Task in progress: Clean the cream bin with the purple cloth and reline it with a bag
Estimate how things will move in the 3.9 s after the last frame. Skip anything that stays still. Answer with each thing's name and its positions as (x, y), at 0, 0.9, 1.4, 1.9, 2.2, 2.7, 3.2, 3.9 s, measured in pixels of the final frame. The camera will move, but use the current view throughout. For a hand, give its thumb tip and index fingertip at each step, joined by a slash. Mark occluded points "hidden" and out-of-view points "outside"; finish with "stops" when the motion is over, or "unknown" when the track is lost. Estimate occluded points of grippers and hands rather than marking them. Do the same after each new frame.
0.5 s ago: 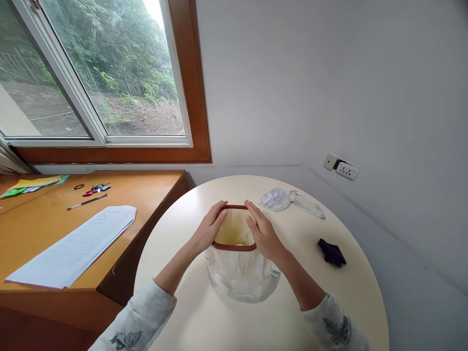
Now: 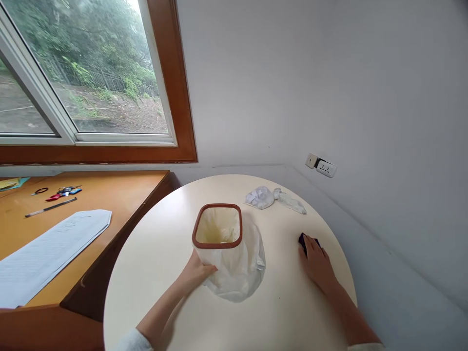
cream plastic bin: (219, 246) (300, 222) stops
brown bin rim ring: (217, 226) (301, 204) stops
translucent white liner bag: (234, 266) (300, 237) (292, 237) stops
dark purple cloth: (307, 243) (308, 266) (300, 266) (306, 276) stops
left hand: (224, 263)/(217, 233) (299, 238)/(276, 213) (240, 274)/(240, 245) (198, 292)/(205, 257) (202, 299)/(210, 266) unknown
right hand: (302, 247)/(305, 234) (307, 272)/(300, 261) (299, 273)/(296, 261) (264, 266)/(258, 255) (242, 280)/(237, 254) unknown

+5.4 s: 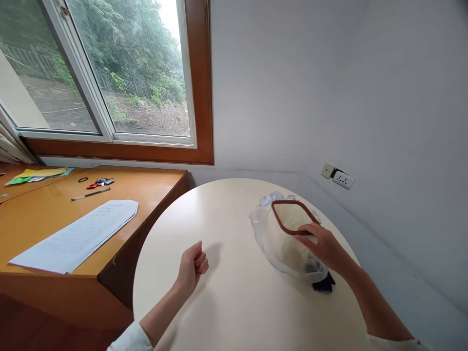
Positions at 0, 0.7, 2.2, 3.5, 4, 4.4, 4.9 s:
cream plastic bin: (294, 235) (257, 248) (257, 239) (247, 232) stops
brown bin rim ring: (295, 217) (259, 227) (258, 215) (250, 217) (251, 214) (251, 209) (251, 198)
translucent white liner bag: (287, 249) (255, 272) (256, 265) (248, 250) stops
left hand: (202, 241)/(194, 258) (260, 255)/(242, 209) (250, 226)/(244, 199) (238, 219)/(235, 215) (238, 210)/(236, 212) (236, 201)/(238, 202) (235, 191)/(236, 188)
right hand: (298, 235)/(297, 233) (261, 250)/(261, 250) (255, 226)/(256, 228) (268, 222)/(263, 217) (272, 215)/(264, 217) (267, 205)/(257, 205) (269, 197)/(261, 194)

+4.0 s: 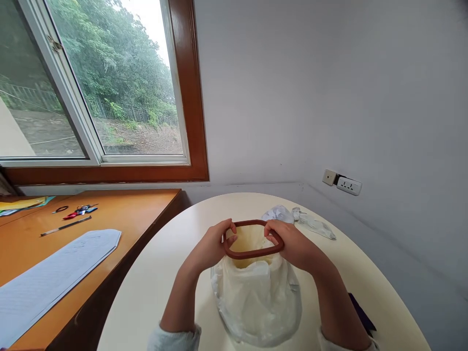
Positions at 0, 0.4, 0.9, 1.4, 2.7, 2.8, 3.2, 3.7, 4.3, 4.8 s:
brown bin rim ring: (253, 239) (252, 234) (251, 221) (236, 220) (198, 206) (199, 207) (202, 208) (217, 208) (307, 215) (330, 260)
left hand: (236, 236)/(234, 238) (232, 224)/(235, 225) (230, 212)/(232, 207) (219, 220)/(218, 200) (184, 217)/(175, 202) (184, 215)/(175, 200) (187, 215)/(179, 198) (199, 212)/(193, 194) (240, 218)/(238, 200) (246, 241)/(249, 229)
right hand: (279, 239)/(270, 242) (272, 226)/(259, 227) (273, 216)/(263, 212) (259, 226)/(256, 201) (252, 256)/(242, 239) (253, 253)/(242, 239) (252, 258)/(241, 243) (250, 246)/(239, 219) (324, 251)/(322, 248) (332, 271)/(334, 279)

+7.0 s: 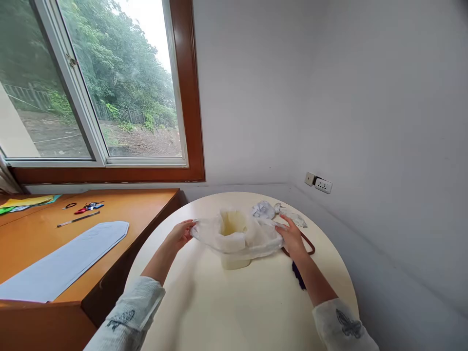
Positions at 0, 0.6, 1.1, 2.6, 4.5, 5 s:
cream plastic bin: (235, 241) (235, 241) (235, 241) (237, 241) (253, 225) (254, 224)
translucent white liner bag: (237, 237) (235, 230) (232, 225) hidden (181, 260) (187, 263)
right hand: (276, 226)/(280, 215) (282, 213)/(283, 203) (290, 209)/(292, 191) (250, 249)/(250, 232) (256, 233)/(270, 217) (252, 243)/(269, 226)

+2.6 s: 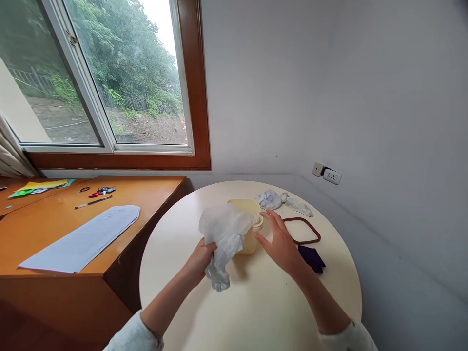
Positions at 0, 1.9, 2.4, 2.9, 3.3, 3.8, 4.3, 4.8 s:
cream plastic bin: (245, 226) (261, 212) (261, 211) (260, 211) (260, 211) (256, 211) (252, 215) (250, 216)
right hand: (259, 234)/(259, 218) (264, 220)/(278, 205) (259, 229)/(277, 214) unknown

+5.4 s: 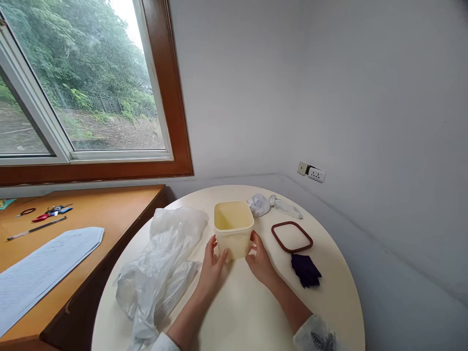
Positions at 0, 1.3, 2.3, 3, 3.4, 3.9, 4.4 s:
knotted white plastic bag: (267, 205) hidden (258, 239) (259, 260) (226, 295) (219, 303) (213, 306)
left hand: (226, 248)/(219, 235) (229, 253)/(215, 235) (219, 264)/(214, 240) (219, 257)/(220, 253) (216, 258)/(218, 260) (235, 258)/(230, 260) (228, 258)/(230, 261)

